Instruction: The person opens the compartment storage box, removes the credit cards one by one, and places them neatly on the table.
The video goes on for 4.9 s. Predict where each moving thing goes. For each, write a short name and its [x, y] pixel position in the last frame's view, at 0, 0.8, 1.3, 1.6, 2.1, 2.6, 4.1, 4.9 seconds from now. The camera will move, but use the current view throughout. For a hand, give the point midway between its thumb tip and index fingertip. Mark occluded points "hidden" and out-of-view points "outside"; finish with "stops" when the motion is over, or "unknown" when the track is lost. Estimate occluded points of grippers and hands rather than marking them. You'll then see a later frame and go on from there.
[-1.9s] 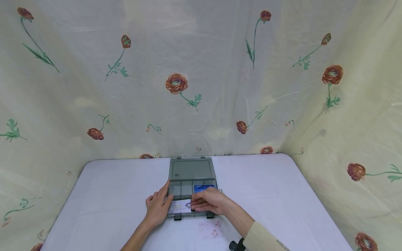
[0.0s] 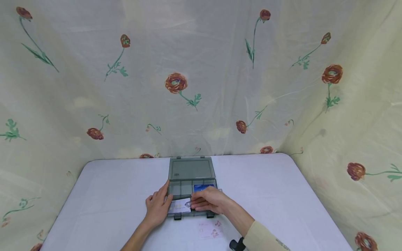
white credit card with dark emblem: [180, 206] [180, 206] [180, 205] [179, 205] [179, 205] [178, 205] [180, 204] [188, 202]

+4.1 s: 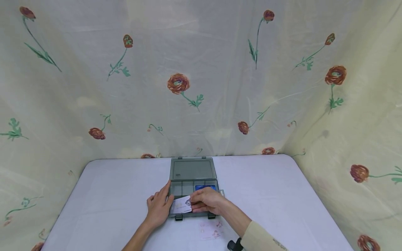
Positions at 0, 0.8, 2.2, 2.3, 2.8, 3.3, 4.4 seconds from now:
white credit card with dark emblem: [181, 205] [189, 203] [191, 235] [190, 234] [185, 233] stops
right hand: [193, 194] [202, 193] [204, 221] stops

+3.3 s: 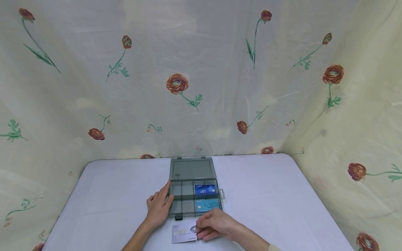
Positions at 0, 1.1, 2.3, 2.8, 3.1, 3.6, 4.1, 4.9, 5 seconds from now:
right hand: [201, 219] [202, 219] [217, 180] stops

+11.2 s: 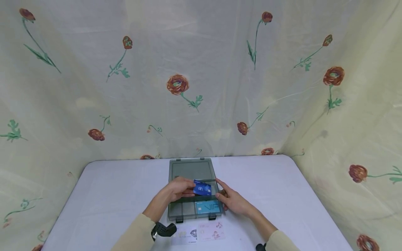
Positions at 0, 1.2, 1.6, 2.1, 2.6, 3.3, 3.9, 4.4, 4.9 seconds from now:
dark blue VIP card: [202, 188] [205, 195] [208, 224] [211, 247] [212, 249] stops
left hand: [201, 180] [198, 187] [202, 214] [205, 240] [203, 244] [204, 242] [204, 241] [201, 217] [197, 190]

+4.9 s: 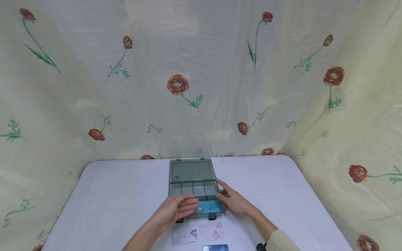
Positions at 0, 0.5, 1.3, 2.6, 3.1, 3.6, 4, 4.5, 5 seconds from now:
left hand: [197, 190] [196, 187] [198, 192] [200, 193] [200, 193] [200, 194] [201, 194] [202, 193] [202, 197]

